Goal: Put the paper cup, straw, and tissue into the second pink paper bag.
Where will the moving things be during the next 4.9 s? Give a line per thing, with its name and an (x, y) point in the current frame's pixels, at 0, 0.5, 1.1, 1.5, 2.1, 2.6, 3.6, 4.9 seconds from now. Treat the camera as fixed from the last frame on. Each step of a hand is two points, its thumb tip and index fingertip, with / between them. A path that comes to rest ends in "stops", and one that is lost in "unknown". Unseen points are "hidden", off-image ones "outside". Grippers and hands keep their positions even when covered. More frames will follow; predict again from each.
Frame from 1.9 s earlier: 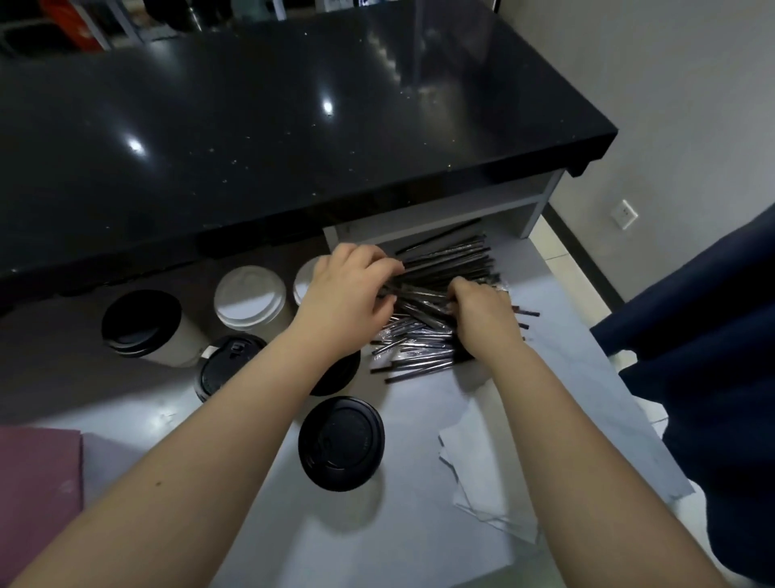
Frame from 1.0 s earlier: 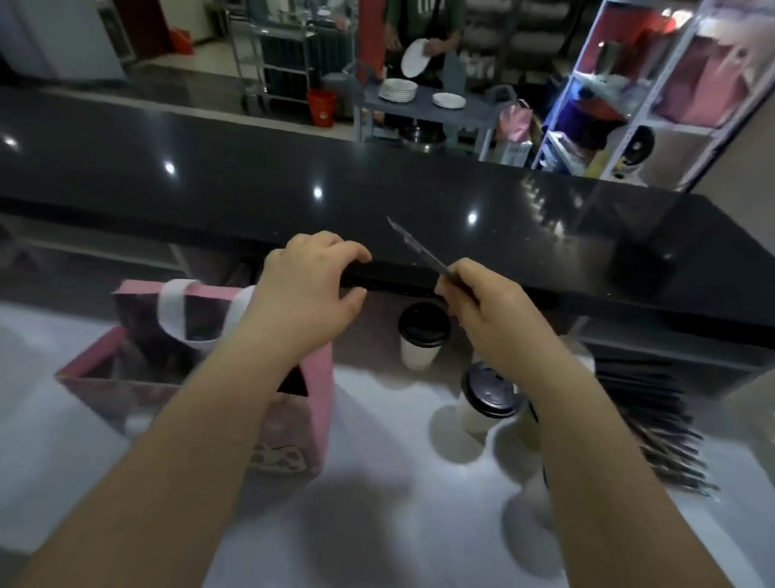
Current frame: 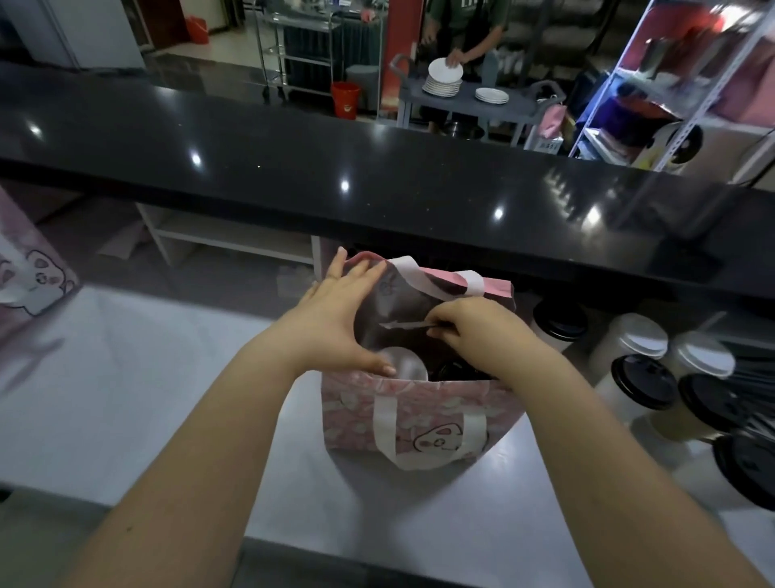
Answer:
pink cat-print bag: (414, 382) (410, 378) (355, 360) (355, 360) (355, 360) (355, 360) (355, 360) (414, 385)
white tissues: outside outside outside outside outside outside outside (431, 314)
left hand: (392, 372)/(385, 259) (389, 296)/(395, 266) (664, 371)/(664, 353) outside outside outside outside (391, 354)/(386, 267)
right hand: (431, 328)/(422, 321) (458, 323)/(436, 309) (714, 396)/(704, 378) outside outside outside outside (446, 308)/(442, 303)

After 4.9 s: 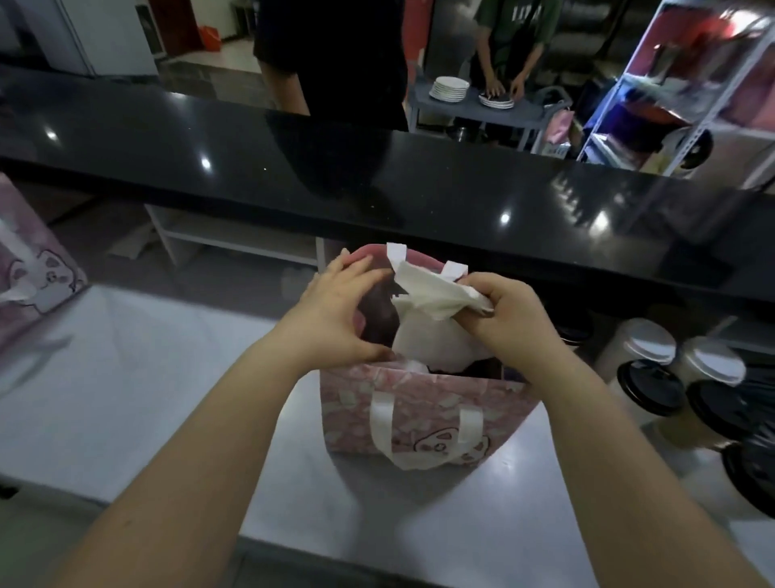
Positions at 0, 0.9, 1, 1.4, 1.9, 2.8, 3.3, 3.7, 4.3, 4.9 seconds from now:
pink cat-print bag: (418, 388) (421, 385) (418, 380) (410, 382) (402, 382) (392, 399) stops
left hand: (393, 355)/(389, 268) (344, 286)/(341, 289) (334, 312)/(329, 302) (360, 373)/(359, 347) (369, 365)/(368, 354) (365, 356)/(323, 313) (376, 359)/(369, 333) (375, 362)/(368, 339) (371, 363)/(348, 328) (359, 371)/(343, 331)
right hand: (449, 309)/(444, 304) (550, 359)/(535, 342) (535, 381)/(529, 353) (498, 379)/(495, 364) (514, 360)/(512, 360) (488, 348)/(506, 316) (461, 346)/(436, 322) (475, 266)/(466, 296) (515, 380)/(516, 359) (489, 362)/(490, 347)

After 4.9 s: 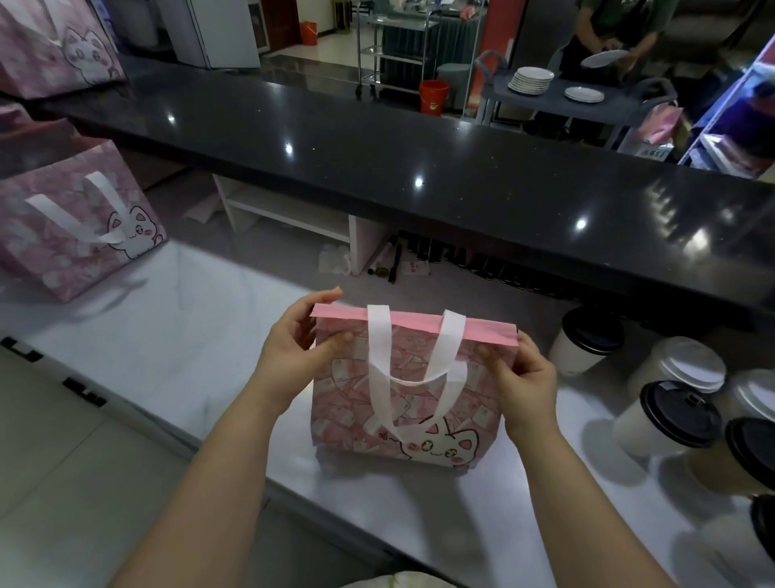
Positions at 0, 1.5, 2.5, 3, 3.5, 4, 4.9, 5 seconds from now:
pink cat-print bag: (411, 386) (416, 389) (409, 382) (414, 379) (414, 371) (402, 378) (399, 360) (399, 358)
left hand: (347, 333)/(340, 295) (319, 311)/(336, 298) (321, 306)/(324, 298) (323, 315)/(323, 303) (326, 324)/(326, 304) (305, 374)/(326, 342) (332, 329)/(331, 324) (334, 322)/(332, 312)
right hand: (479, 347)/(482, 333) (501, 303)/(499, 289) (485, 308)/(487, 297) (492, 313)/(491, 303) (480, 321)/(481, 309) (490, 395)/(480, 353) (463, 320)/(474, 323) (464, 312)/(461, 306)

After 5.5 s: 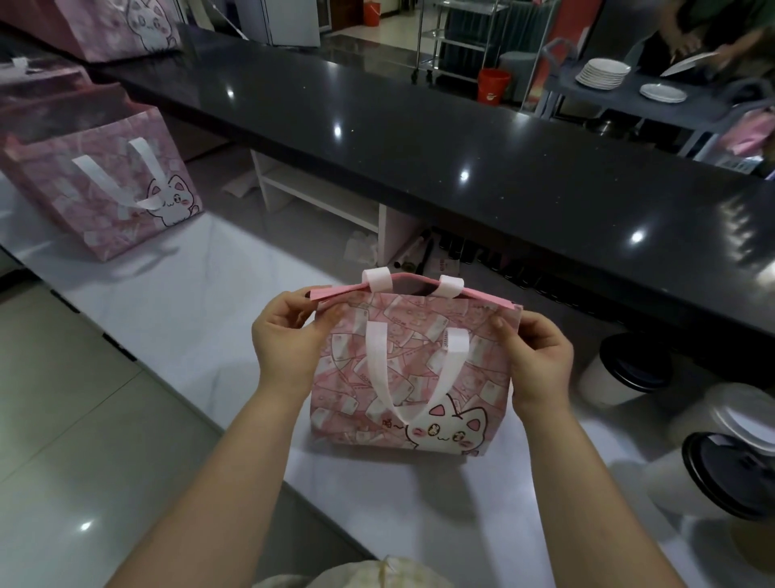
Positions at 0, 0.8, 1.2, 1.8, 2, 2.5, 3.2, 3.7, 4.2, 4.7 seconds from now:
pink cat-print bag: (413, 369) (410, 388) (411, 390) (414, 390) (415, 389) (415, 385) (407, 390) (402, 391) (403, 389) (403, 397)
left hand: (343, 312)/(322, 303) (350, 328)/(347, 312) (349, 329)/(349, 316) (345, 332)/(347, 319) (345, 330)/(348, 317) (340, 331)/(348, 317) (319, 336)/(323, 326) (317, 341)/(315, 327) (313, 327)/(318, 325) (358, 332)/(365, 332)
right hand: (496, 319)/(499, 316) (473, 335)/(429, 276) (472, 335)/(473, 309) (544, 266)/(529, 268) (530, 358)/(510, 339) (497, 355)/(497, 352) (491, 335)/(501, 316) (487, 357)/(482, 345) (493, 334)/(487, 333) (452, 337)/(448, 333)

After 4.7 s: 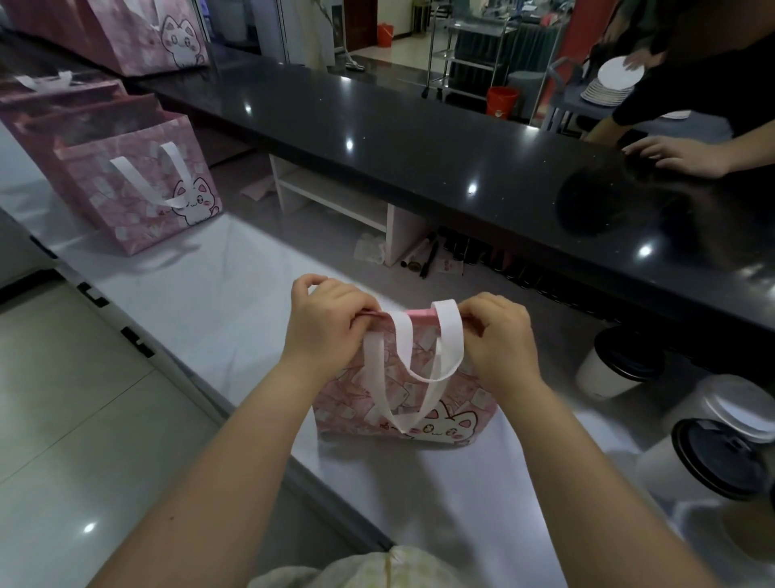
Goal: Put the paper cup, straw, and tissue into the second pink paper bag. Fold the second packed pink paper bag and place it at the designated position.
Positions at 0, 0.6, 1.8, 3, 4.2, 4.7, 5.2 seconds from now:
pink cat-print bag: (406, 373) (406, 370) (403, 370) (364, 348) outside outside outside
left hand: (366, 312)/(372, 312) (345, 300)/(352, 274) (319, 311)/(317, 309) (288, 396)/(288, 386) outside outside outside
right hand: (452, 320)/(449, 316) (474, 301)/(463, 281) (488, 317)/(468, 309) (429, 392)/(442, 358) outside outside outside

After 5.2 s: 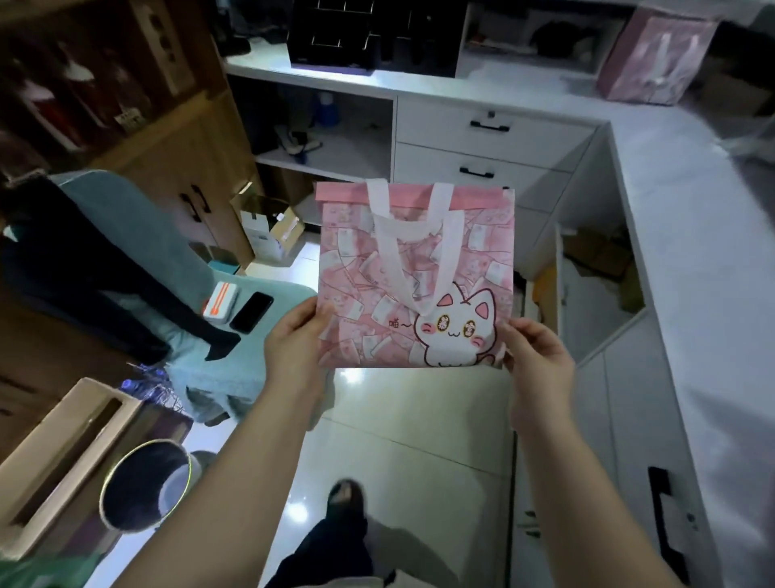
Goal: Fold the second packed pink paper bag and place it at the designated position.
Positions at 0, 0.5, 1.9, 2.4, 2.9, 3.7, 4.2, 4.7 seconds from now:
pink cat-print bag: (415, 276) (439, 85) outside outside outside outside outside outside
left hand: (332, 307)/(327, 294) (380, 107)/(379, 100) outside outside outside outside outside outside
right hand: (499, 326)/(505, 323) (491, 122)/(495, 119) outside outside outside outside outside outside

